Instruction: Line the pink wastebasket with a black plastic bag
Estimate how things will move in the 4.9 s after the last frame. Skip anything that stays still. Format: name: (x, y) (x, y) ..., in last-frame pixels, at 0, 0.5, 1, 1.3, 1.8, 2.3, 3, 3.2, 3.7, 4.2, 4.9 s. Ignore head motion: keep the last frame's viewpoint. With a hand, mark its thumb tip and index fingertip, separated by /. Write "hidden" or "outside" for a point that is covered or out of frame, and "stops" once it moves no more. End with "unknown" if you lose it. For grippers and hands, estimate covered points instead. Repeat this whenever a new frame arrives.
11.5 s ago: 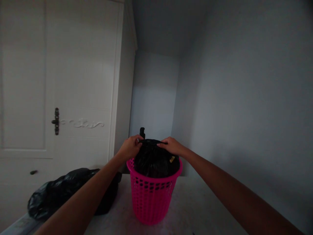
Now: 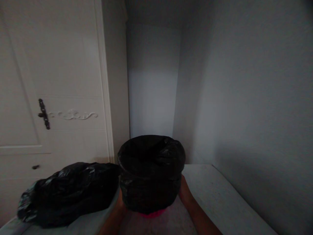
black plastic bag with trash: (151, 172) (151, 172) (152, 169) (152, 162) (149, 159) (149, 159) (150, 158) (149, 159) (150, 156) (152, 158) (152, 154)
right hand: (173, 169)/(169, 169) (173, 169)/(169, 171) (188, 159)/(177, 159) (196, 154)/(187, 151) (193, 150)/(190, 142) (185, 157)/(183, 145) (181, 154)/(179, 157) (182, 154)/(175, 152) (181, 152)/(178, 157) (175, 165)/(179, 160) (181, 140)/(177, 137)

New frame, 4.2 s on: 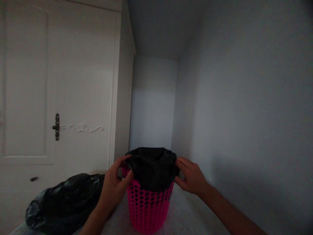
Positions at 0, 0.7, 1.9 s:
black plastic bag with trash: (152, 169) (152, 165) (151, 158)
left hand: (132, 168)/(131, 157) (130, 154)/(125, 146) (141, 146)/(139, 142)
right hand: (171, 174)/(174, 171) (176, 153)/(173, 151) (158, 123)/(153, 121)

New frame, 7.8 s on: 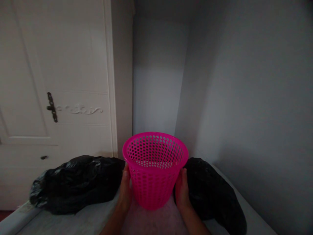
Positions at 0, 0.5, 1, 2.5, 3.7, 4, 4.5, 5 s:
empty black plastic bag: (78, 184) (78, 184) (78, 184) hidden (156, 126) (154, 152) stops
left hand: (126, 169)/(133, 160) (126, 170)/(132, 160) (117, 168)/(116, 156) unknown
right hand: (184, 168)/(174, 159) (184, 168)/(174, 160) (185, 169)/(178, 159) (131, 153)/(147, 107) (192, 112)/(193, 111) (176, 135)/(172, 123) (162, 155)/(158, 156) (156, 140)/(153, 141)

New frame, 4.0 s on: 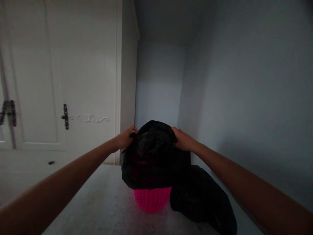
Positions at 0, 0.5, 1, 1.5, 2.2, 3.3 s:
left hand: (135, 142)/(137, 136) (141, 138)/(144, 134) (137, 142)/(139, 134) (121, 168)/(136, 143) (133, 156)/(137, 147) (138, 153)/(139, 150)
right hand: (173, 142)/(170, 132) (161, 159)/(157, 160) (156, 146)/(153, 147) (183, 153)/(174, 148) (178, 160)/(172, 150) unknown

